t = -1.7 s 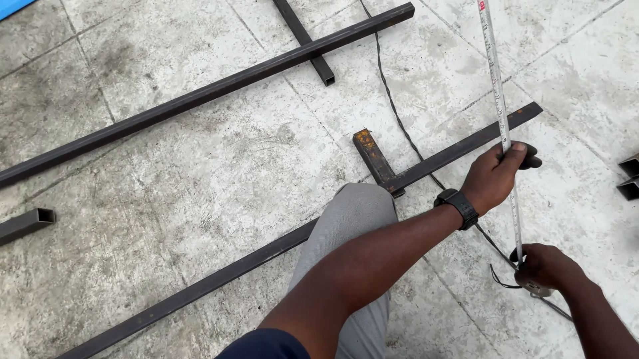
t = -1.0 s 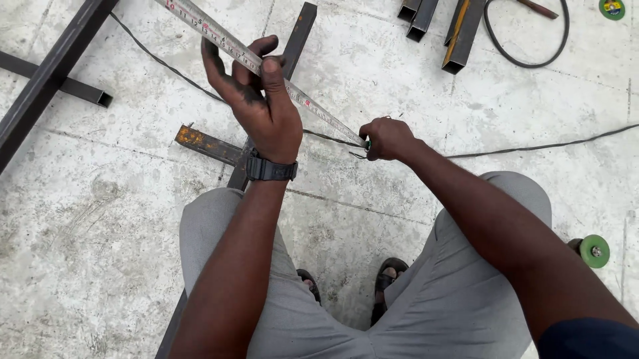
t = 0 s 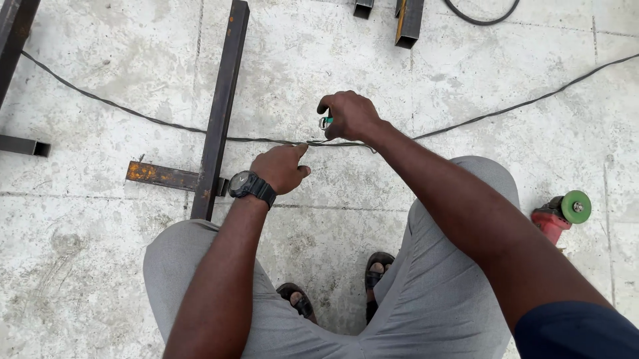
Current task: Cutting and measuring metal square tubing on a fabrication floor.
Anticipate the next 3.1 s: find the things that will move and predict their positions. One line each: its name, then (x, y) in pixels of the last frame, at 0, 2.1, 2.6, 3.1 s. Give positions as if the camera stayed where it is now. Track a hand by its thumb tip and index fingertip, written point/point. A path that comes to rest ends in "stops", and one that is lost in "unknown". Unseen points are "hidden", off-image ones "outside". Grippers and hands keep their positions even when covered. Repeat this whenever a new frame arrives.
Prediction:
green and silver tape measure: (327, 122) (389, 119) (368, 100) (368, 100)
right hand: (332, 138)/(325, 116) (397, 114)/(398, 107) (304, 123)/(295, 96) (292, 153)/(287, 101)

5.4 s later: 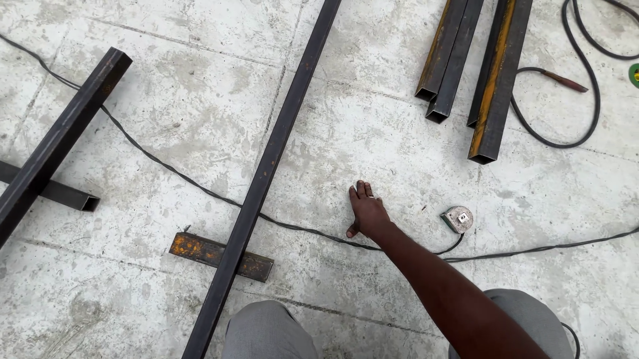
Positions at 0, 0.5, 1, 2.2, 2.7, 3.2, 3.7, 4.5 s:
green and silver tape measure: (458, 218) (458, 218) (458, 218) (458, 207) (445, 205) (511, 272) (462, 252) (444, 272)
long dark square steel tube: hidden hidden (253, 166) (328, 155) stops
right hand: (352, 238)/(353, 186) (350, 239)/(351, 187) (346, 234)/(345, 183) (433, 200)/(448, 185) (420, 198)/(435, 181) (438, 216)/(444, 192) (408, 191)/(402, 204) (382, 203)/(380, 212)

